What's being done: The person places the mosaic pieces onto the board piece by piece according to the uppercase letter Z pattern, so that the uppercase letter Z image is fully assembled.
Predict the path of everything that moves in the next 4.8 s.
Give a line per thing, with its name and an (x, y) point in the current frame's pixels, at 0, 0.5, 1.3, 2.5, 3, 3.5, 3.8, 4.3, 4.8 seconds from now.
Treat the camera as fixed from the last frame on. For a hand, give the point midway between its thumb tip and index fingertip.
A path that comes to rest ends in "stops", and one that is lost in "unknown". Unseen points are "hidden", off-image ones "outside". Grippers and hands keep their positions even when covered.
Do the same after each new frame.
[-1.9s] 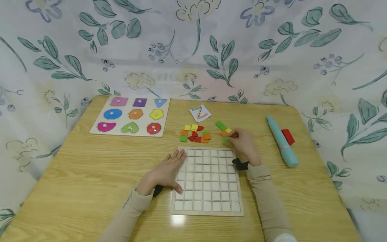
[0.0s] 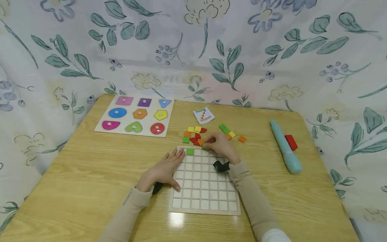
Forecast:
green square tile: (205, 147) (197, 152) stops
green square tile: (186, 140) (186, 140) (197, 141) (205, 153) stops
green square tile: (226, 130) (226, 130) (226, 130) (226, 130) (226, 130) (227, 130) (229, 132) (232, 135) (233, 139)
right hand: (200, 145) (190, 151) (192, 141) (203, 151) (205, 147) (222, 131) (221, 133) (228, 134) (226, 138)

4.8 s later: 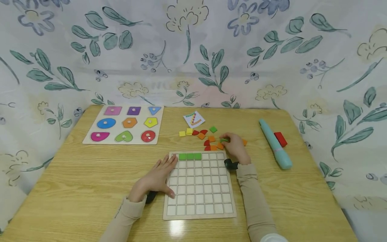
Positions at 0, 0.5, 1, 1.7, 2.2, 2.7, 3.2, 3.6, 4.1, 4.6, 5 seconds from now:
green square tile: (224, 141) (210, 149) (205, 156) stops
green square tile: (213, 130) (213, 130) (213, 130) (213, 130) (213, 130) (214, 131) (220, 140) (213, 154) stops
right hand: (217, 140) (206, 147) (201, 153) (206, 135) (212, 124) (208, 129) (214, 137) (208, 149) (208, 152) (220, 137) (225, 146)

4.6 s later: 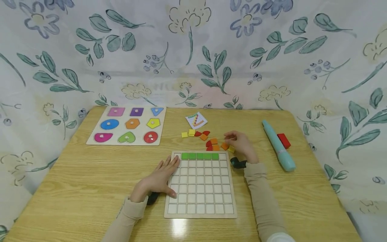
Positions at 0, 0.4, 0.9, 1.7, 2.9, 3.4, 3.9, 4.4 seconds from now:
yellow square tile: (232, 149) (232, 147) (228, 146) (218, 150) hidden hidden (208, 164) (208, 164)
right hand: (222, 139) (227, 147) (226, 146) (215, 148) (197, 162) (197, 160) (185, 129) (187, 137)

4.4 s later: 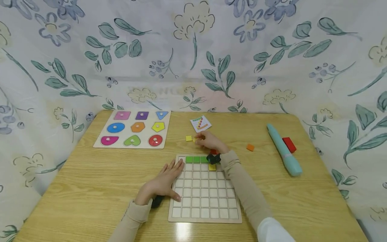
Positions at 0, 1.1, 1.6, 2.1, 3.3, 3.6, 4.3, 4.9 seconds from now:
yellow square tile: (197, 140) (213, 150) (206, 171) (205, 175) stops
yellow square tile: hidden (196, 140) (196, 140) (196, 140) (195, 143) (202, 143) (218, 145) (220, 147)
right hand: (191, 140) (208, 148) (201, 168) (200, 172) (187, 145) (196, 148) (212, 144) (213, 149)

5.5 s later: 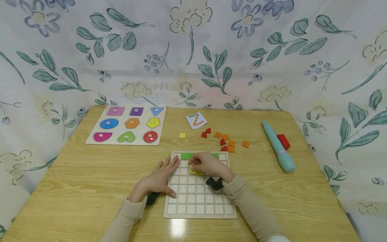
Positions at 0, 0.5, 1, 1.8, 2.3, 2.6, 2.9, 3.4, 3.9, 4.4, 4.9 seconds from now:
yellow square tile: (183, 135) (183, 135) (183, 135) (182, 135) (185, 137) (189, 138) (189, 157) (179, 182) (181, 186) (179, 181) (179, 181)
right hand: (187, 167) (188, 175) (185, 174) (178, 134) (181, 139) (185, 138) (187, 155) (176, 180) (176, 183) (219, 143) (240, 140)

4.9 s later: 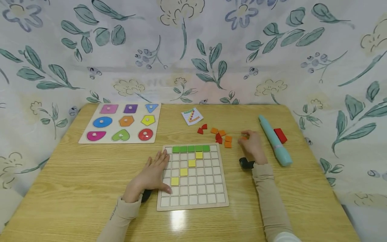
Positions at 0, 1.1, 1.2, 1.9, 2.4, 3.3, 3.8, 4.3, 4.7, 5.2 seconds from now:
orange square tile: (241, 140) (224, 142) (223, 142) (176, 187) stops
orange square tile: (229, 138) (229, 138) (229, 138) (229, 138) (229, 138) (229, 138) (228, 138) (230, 137) (228, 137) (186, 177)
right hand: (236, 136) (221, 141) (219, 142) (171, 184) (174, 176) (227, 135) (225, 137) (226, 138) (223, 138) (182, 174)

